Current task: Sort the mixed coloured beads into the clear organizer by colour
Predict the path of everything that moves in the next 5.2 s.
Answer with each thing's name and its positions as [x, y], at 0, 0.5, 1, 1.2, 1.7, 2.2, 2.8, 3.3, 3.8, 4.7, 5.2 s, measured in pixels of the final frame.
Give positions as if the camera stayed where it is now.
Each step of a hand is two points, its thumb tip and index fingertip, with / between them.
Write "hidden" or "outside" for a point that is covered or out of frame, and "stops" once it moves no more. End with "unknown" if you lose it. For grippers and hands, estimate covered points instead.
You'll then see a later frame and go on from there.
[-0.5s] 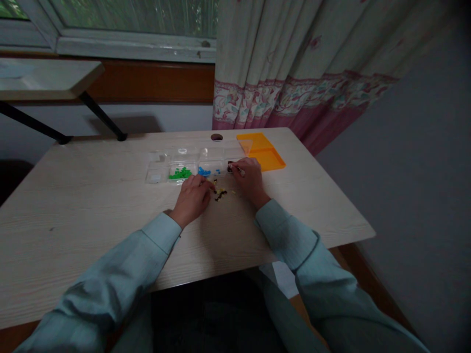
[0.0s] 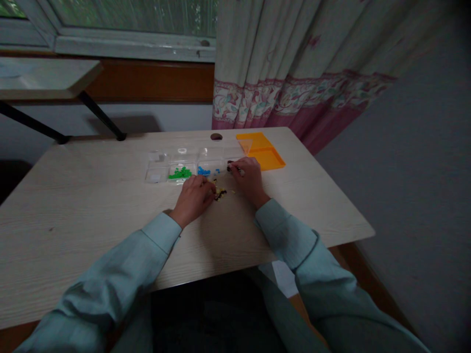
dark brown bead: hidden [207, 181] [207, 180] [207, 180] [239, 161] [239, 162] hidden hidden hidden hidden hidden
left hand: [213, 195]/[215, 192] [208, 184]/[207, 185] [204, 178]/[205, 186] [204, 179]/[205, 187] [202, 179]/[209, 182] [203, 179]/[208, 182] [216, 187]/[215, 183] [217, 186]/[215, 184] [210, 188]/[210, 186] [207, 177]/[206, 181] [208, 178]/[207, 184]
right hand: [231, 165]/[230, 167] [222, 175]/[220, 174] [209, 186]/[206, 182] [210, 186]/[207, 184] [241, 160]/[242, 162] [242, 161]/[240, 163] [236, 162]/[235, 165] [236, 162]/[235, 165] [235, 163]/[234, 166] [218, 180]/[214, 176] [213, 184]/[209, 182]

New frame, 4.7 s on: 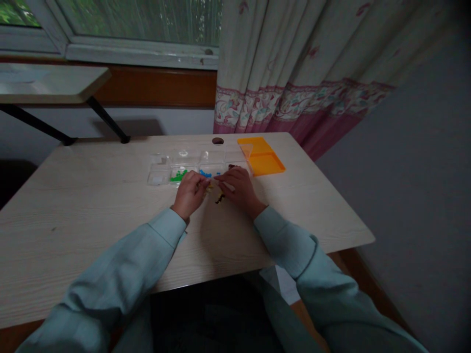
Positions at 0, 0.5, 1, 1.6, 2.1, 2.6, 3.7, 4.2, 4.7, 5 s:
dark brown bead: [210, 180] [211, 183] [210, 183] [239, 167] hidden hidden hidden hidden hidden hidden
dark brown bead: hidden hidden hidden hidden hidden hidden [209, 196] [210, 188] [209, 182] [210, 182]
left hand: [208, 180]/[207, 184] [209, 181]/[208, 187] [209, 180]/[208, 187] [207, 180]/[208, 187] [214, 186]/[213, 189] [222, 207]/[218, 199] [210, 199]/[209, 194] [210, 193]/[208, 194] [206, 182]/[206, 185] [208, 182]/[208, 186]
right hand: [219, 183]/[215, 179] [213, 187]/[210, 185] [214, 187]/[210, 186] [241, 165]/[241, 167] [242, 166]/[240, 167] [240, 167]/[238, 168] [225, 191]/[221, 191] [223, 182]/[219, 182] [213, 191]/[210, 185] [213, 188]/[209, 186]

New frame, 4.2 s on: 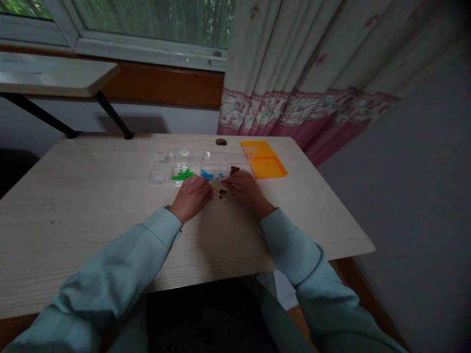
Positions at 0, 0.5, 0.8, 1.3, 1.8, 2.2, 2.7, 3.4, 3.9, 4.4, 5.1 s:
dark brown bead: [212, 188] [211, 182] [212, 183] [223, 179] [243, 167] [244, 167] hidden hidden hidden hidden hidden
dark brown bead: hidden hidden hidden hidden hidden hidden hidden hidden [210, 184] [197, 218] [200, 215]
left hand: [212, 193]/[209, 195] [208, 183]/[208, 185] [210, 182]/[210, 187] [210, 183]/[214, 186] [206, 181]/[211, 182] [208, 183]/[212, 184] [220, 200]/[220, 193] [219, 196]/[217, 196] [209, 181]/[208, 186] [210, 187]/[209, 188] [201, 219]/[198, 216]
right hand: [225, 183]/[221, 183] [215, 192]/[212, 186] [215, 189]/[211, 187] [224, 181]/[220, 180] [245, 167]/[245, 169] [247, 166]/[246, 169] [238, 168]/[237, 171] [237, 170]/[236, 174] [215, 190]/[210, 185] [221, 183]/[217, 182] [226, 178]/[223, 178]

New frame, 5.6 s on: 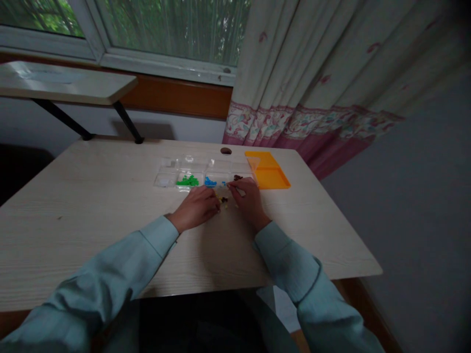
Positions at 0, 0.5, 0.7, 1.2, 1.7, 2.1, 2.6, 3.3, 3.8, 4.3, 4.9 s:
dark brown bead: [219, 206] [214, 192] [214, 188] [216, 191] [248, 177] [247, 177] hidden hidden hidden hidden hidden
left hand: [218, 209]/[218, 209] [214, 194]/[214, 195] [211, 189]/[211, 192] [213, 191]/[213, 196] [213, 192]/[216, 193] [215, 195]/[217, 194] [226, 204]/[222, 197] [222, 199]/[220, 199] [222, 203]/[219, 200] [219, 189]/[217, 192] [218, 187]/[214, 194]
right hand: [230, 186]/[227, 186] [227, 188]/[225, 187] [222, 193]/[216, 188] [220, 195]/[216, 195] [251, 177]/[250, 178] [251, 177]/[248, 178] [245, 178]/[243, 180] [244, 178]/[242, 181] [244, 178]/[242, 181] [225, 192]/[223, 188] [222, 194]/[219, 192]

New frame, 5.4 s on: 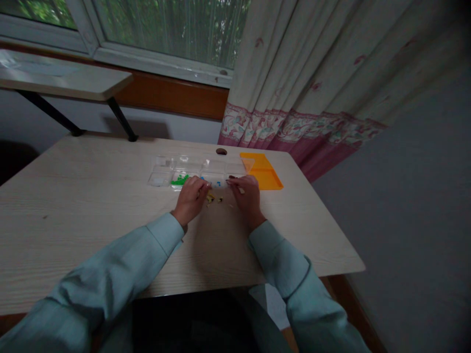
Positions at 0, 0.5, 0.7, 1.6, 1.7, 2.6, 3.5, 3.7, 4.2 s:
dark brown bead: [227, 181] [242, 178] [240, 179] hidden hidden hidden hidden hidden hidden
dark brown bead: hidden hidden hidden hidden [214, 195] [215, 189] [242, 179] [242, 180] hidden
left hand: [210, 186]/[210, 190] [208, 187]/[209, 190] [208, 189]/[209, 190] [213, 197]/[211, 199] [214, 197]/[211, 199] [213, 188]/[209, 194] [212, 188]/[212, 194] [214, 189]/[213, 193] [224, 205]/[219, 197]
right hand: [229, 183]/[227, 183] [244, 179]/[242, 179] [244, 179]/[242, 180] [236, 181]/[234, 182] [234, 181]/[233, 182] [216, 194]/[213, 189] [245, 177]/[242, 179] [246, 177]/[243, 178] [236, 179]/[233, 182]

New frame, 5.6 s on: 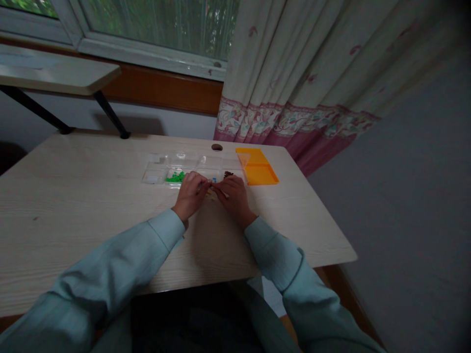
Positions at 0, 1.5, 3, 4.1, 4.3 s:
pile of yellow beads: [212, 195] [212, 195] [199, 192] stops
left hand: [210, 182]/[207, 186] [192, 198]/[199, 189] [193, 196]/[200, 195] [199, 200]/[198, 200] [199, 200]/[196, 201]
right hand: [213, 188]/[210, 186] [227, 201]/[219, 199] [214, 196]/[209, 194] stops

